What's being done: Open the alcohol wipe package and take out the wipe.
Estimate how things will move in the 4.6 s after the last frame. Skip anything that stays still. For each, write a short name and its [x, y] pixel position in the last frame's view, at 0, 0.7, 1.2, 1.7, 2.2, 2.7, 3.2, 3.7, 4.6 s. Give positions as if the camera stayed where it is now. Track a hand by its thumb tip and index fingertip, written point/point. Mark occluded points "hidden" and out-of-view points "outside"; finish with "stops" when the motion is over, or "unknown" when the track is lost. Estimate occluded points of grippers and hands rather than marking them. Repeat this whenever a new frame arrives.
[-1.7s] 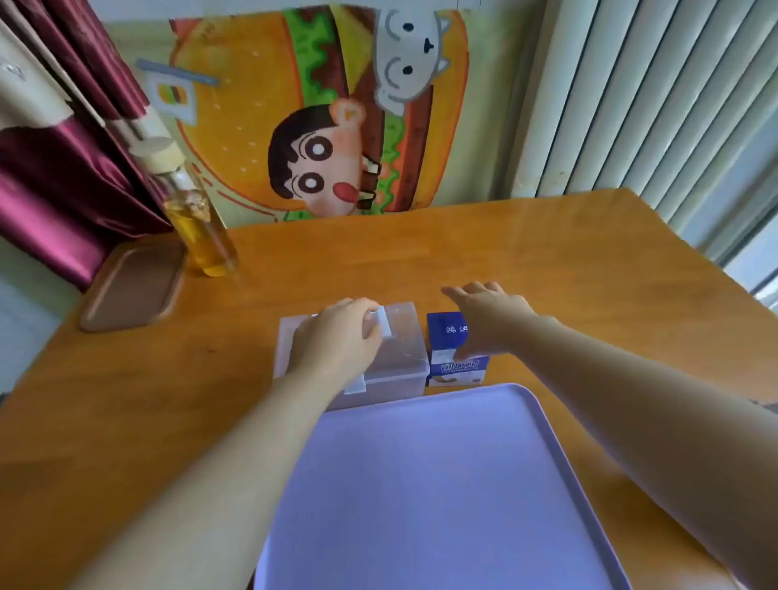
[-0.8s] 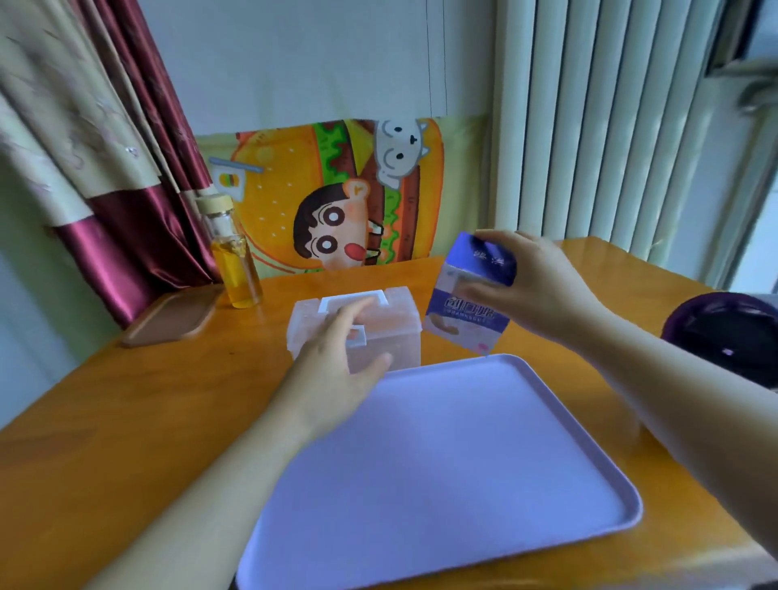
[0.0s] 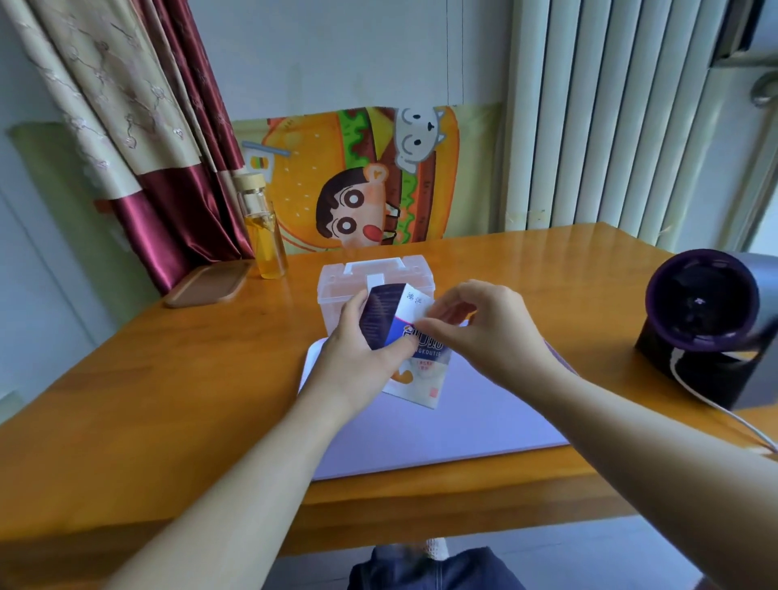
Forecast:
blue and white cardboard wipe box: [407, 344] [431, 339] [425, 355] [397, 348] [408, 358] [408, 360] [399, 360] [401, 360] [412, 361]
left hand: [415, 333]/[377, 283] [444, 335]/[414, 286] [428, 341]/[410, 300] [391, 340]/[392, 317] [399, 374]/[398, 315] [398, 327]/[398, 287] [348, 326]/[382, 302] [358, 340]/[371, 310] [426, 388]/[393, 301]
right hand: [415, 320]/[432, 317] [458, 310]/[460, 318] [470, 301]/[471, 309] [416, 311]/[422, 295] [435, 275]/[426, 291] [458, 238]/[477, 231] [402, 316]/[408, 316] [396, 310]/[409, 306] [416, 387]/[397, 285]

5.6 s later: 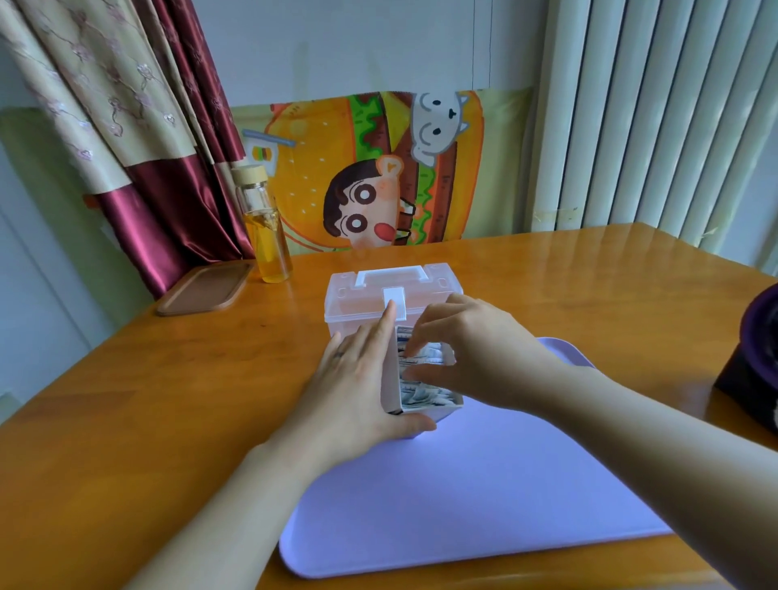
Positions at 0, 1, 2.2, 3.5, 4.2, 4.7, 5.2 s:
blue and white cardboard wipe box: [419, 383] [422, 378] [388, 373] [379, 362] [361, 356] [402, 355] [413, 363]
bunch of wipe packets: hidden [443, 373] [475, 472] stops
bunch of wipe packets: hidden hidden [405, 347] [420, 362] [478, 395] [469, 427] [469, 427]
bunch of wipe packets: hidden hidden hidden hidden [383, 356] [423, 361] [430, 368]
left hand: [444, 420]/[395, 288] [463, 418]/[425, 290] [428, 389]/[372, 265] [416, 405]/[387, 272] [377, 402]/[354, 279] [435, 394]/[398, 270] [445, 401]/[426, 272]
right hand: [399, 370]/[399, 355] [426, 363]/[439, 381] [468, 338]/[462, 294] [436, 341]/[418, 333] [486, 391]/[499, 336] [431, 375]/[399, 318] [415, 385]/[397, 348]

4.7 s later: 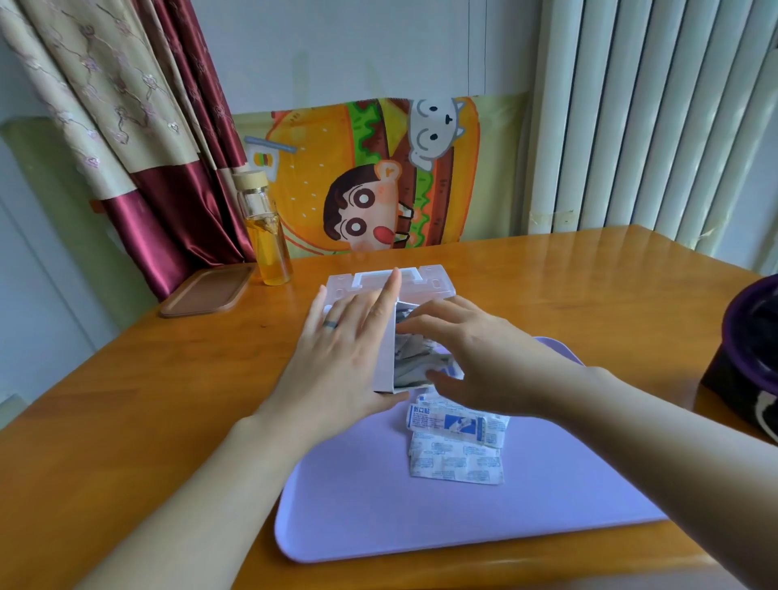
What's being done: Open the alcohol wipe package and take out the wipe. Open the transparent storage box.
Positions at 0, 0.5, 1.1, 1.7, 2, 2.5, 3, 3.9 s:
blue and white cardboard wipe box: [391, 350] [402, 358] [409, 358] [346, 338] [354, 332] [405, 286] [507, 239] [515, 301]
bunch of wipe packets: [416, 359] [424, 366] [433, 369] [435, 368] [436, 393] stops
left hand: [423, 387]/[388, 270] [432, 394]/[414, 272] [424, 406]/[415, 278] [347, 383]/[343, 266] [368, 372]/[339, 264] [432, 343]/[353, 217] [430, 280]/[411, 238] [394, 308]/[390, 273]
right hand: [420, 370]/[390, 316] [406, 381]/[389, 345] [420, 374]/[399, 364] [459, 372]/[452, 368] [446, 403]/[453, 352] [431, 362]/[436, 237] [507, 282]/[550, 213] [526, 280]/[510, 248]

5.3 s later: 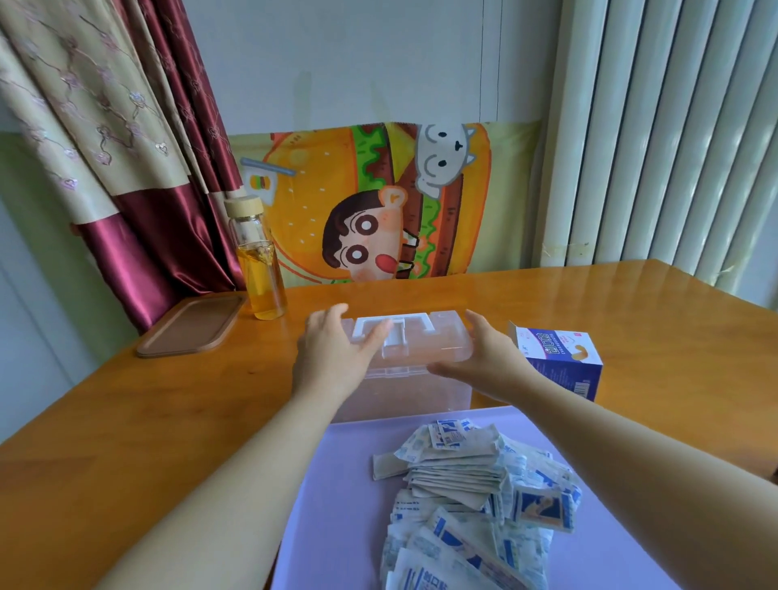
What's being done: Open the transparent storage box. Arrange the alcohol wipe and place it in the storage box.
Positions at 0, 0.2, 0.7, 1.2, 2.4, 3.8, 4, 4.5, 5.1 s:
small stack of white wipe packets: hidden hidden hidden hidden hidden outside [445, 587] [431, 482] [397, 505]
left hand: [385, 316]/[348, 299] [367, 302]/[321, 299] [322, 294]/[307, 271] [336, 276]/[343, 269] [376, 342]/[369, 336] outside/[445, 574] outside/[433, 570] [421, 478]/[432, 472] [419, 494]/[446, 478]
right hand: [427, 364]/[463, 303] [429, 348]/[464, 298] [439, 313]/[451, 297] [431, 367]/[423, 366] [438, 374]/[423, 358] outside/[450, 557] [454, 580]/[452, 539] [441, 483]/[445, 486] [436, 515]/[428, 460]

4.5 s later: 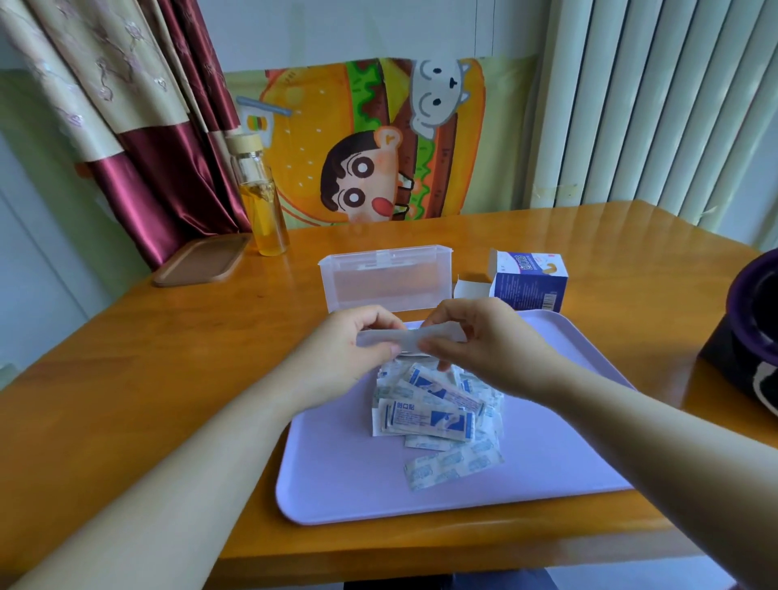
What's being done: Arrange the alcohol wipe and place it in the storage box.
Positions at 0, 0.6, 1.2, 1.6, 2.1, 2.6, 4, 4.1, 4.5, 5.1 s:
small stack of white wipe packets: [411, 338] [385, 356] [378, 359] [393, 371] [367, 357] [303, 346] [302, 360] [304, 362] [323, 355] [313, 338]
blue and white wipe packet: hidden hidden hidden [402, 359] [379, 357] [322, 338] [309, 415] stops
blue and white wipe packet: [430, 420] [430, 420] [430, 420] [430, 420] [430, 420] [430, 420] [423, 421] [425, 415] [429, 392] [343, 369]
blue and white wipe packet: hidden hidden hidden hidden hidden hidden hidden hidden [450, 370] [415, 341]
left hand: [404, 338]/[412, 331] [402, 349]/[423, 338] [398, 351]/[416, 349] [415, 374]/[428, 364] [386, 367]/[401, 367] [316, 354]/[335, 342] [318, 347]/[337, 341] [322, 347]/[341, 341] [348, 359]/[361, 365] [349, 359]/[340, 364]
right hand: [419, 339]/[422, 342] [413, 351]/[408, 319] [398, 315]/[396, 326] [390, 334]/[408, 351] [379, 322]/[397, 336] [364, 300]/[369, 317] [415, 431]/[417, 400] [420, 417]/[427, 395] [428, 377]/[449, 366] [391, 344]/[405, 343]

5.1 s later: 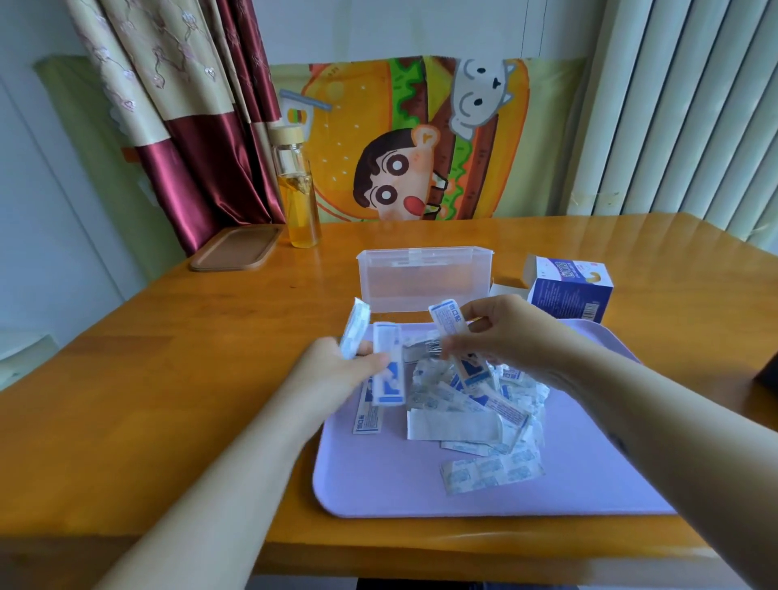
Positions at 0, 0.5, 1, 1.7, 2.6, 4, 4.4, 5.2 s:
small stack of white wipe packets: [354, 331] [324, 351] [427, 384] hidden [373, 338] [371, 371] [394, 379] [378, 377]
blue and white wipe packet: [388, 364] [366, 407] [366, 407] [366, 407] [366, 407] hidden hidden hidden
blue and white wipe packet: hidden hidden [478, 416] [495, 348] [368, 417] hidden hidden hidden
white wipe packet: [453, 426] [453, 426] [453, 426] [453, 426] [476, 427] [389, 381] [408, 387] [398, 389]
white patterned wipe packet: [491, 471] [491, 471] [491, 471] [491, 471] [491, 471] [491, 471] [491, 471] [465, 393]
left hand: [388, 355]/[379, 359] [345, 367]/[335, 379] [454, 418]/[445, 388] [471, 390]/[456, 376] [392, 357]/[391, 350] [396, 363]/[421, 354] [420, 354]/[439, 361] [402, 333]/[427, 349]
right hand: [434, 343]/[447, 343] [414, 357]/[399, 345] [463, 407]/[478, 397] [481, 345]/[482, 325] [466, 427]/[474, 419] [451, 362]/[462, 364] [429, 387]/[409, 387] [446, 380]/[467, 392]

